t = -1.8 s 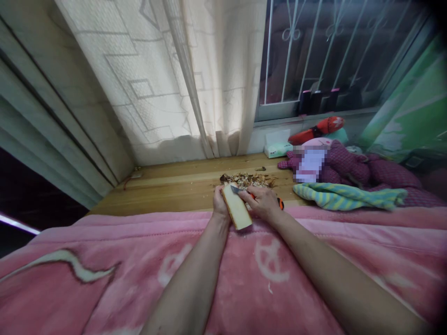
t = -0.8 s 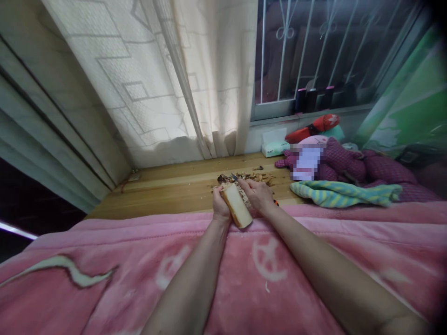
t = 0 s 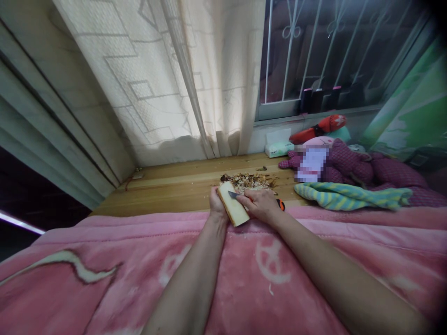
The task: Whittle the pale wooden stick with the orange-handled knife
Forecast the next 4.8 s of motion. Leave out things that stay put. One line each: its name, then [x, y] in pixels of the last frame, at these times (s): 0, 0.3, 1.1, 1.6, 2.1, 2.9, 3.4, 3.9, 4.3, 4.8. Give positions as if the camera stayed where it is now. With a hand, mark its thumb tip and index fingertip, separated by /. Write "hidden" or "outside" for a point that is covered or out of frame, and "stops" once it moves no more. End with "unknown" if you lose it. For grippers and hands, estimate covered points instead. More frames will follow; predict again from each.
pale wooden stick: [233, 205] [238, 208] [235, 208] [236, 209] [237, 211] stops
orange-handled utility knife: [256, 200] [258, 194] [263, 193] [258, 199] [262, 195] [261, 196] [271, 190] [259, 199] [259, 200] [265, 194]
left hand: [220, 186]/[232, 186] [226, 186]/[234, 186] [227, 186]/[239, 189] [229, 187]/[238, 189] [233, 188]/[245, 192] [235, 188]/[246, 195] [237, 191]/[249, 200] unknown
right hand: [238, 198]/[246, 204] [241, 192]/[249, 198] [247, 189]/[254, 195] [240, 205]/[248, 203] [244, 193]/[253, 197] [242, 199]/[253, 202] [252, 188]/[261, 193] [241, 206]/[249, 203] [241, 203]/[250, 202] [248, 192]/[257, 197]

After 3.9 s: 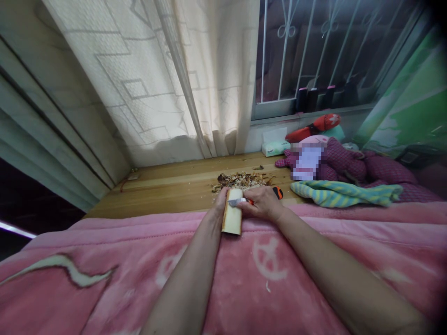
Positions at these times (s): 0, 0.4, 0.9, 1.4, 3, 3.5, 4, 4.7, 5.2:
orange-handled utility knife: [256, 198] [255, 199] [261, 193] [254, 201] [256, 196] [270, 191] [254, 201] [260, 194] [260, 193]
right hand: [238, 205]/[246, 202] [238, 202]/[247, 202] [245, 191]/[253, 196] [235, 207]/[244, 206] [238, 200]/[247, 200] [249, 187]/[256, 192] [234, 206]/[243, 205] [241, 195]/[252, 197] [244, 195]/[254, 197]

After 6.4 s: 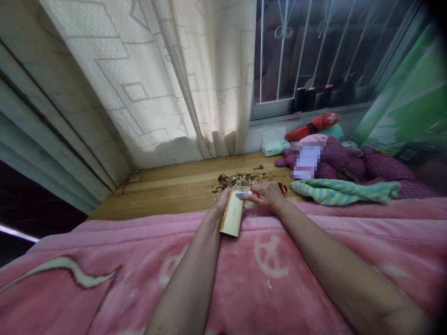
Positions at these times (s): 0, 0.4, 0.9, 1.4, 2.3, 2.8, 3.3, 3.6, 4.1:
pale wooden stick: [232, 214] [232, 215] [233, 216] [231, 212] [231, 204] [231, 202] stops
orange-handled utility knife: [261, 193] [261, 192] [259, 191] [261, 191] [270, 191] [265, 186] [257, 193] [256, 199] [255, 201]
left hand: [232, 191]/[243, 200] [233, 192]/[244, 201] [234, 192]/[246, 200] [231, 190]/[244, 198] [221, 186]/[233, 188] [219, 187]/[231, 188] [220, 181]/[233, 185] stops
right hand: [244, 197]/[256, 198] [244, 196]/[256, 197] [242, 194]/[252, 195] [243, 190]/[252, 194] [252, 185]/[259, 190] [249, 186]/[254, 186] [241, 195]/[248, 194] [240, 199]/[246, 199] [238, 202]/[242, 200]

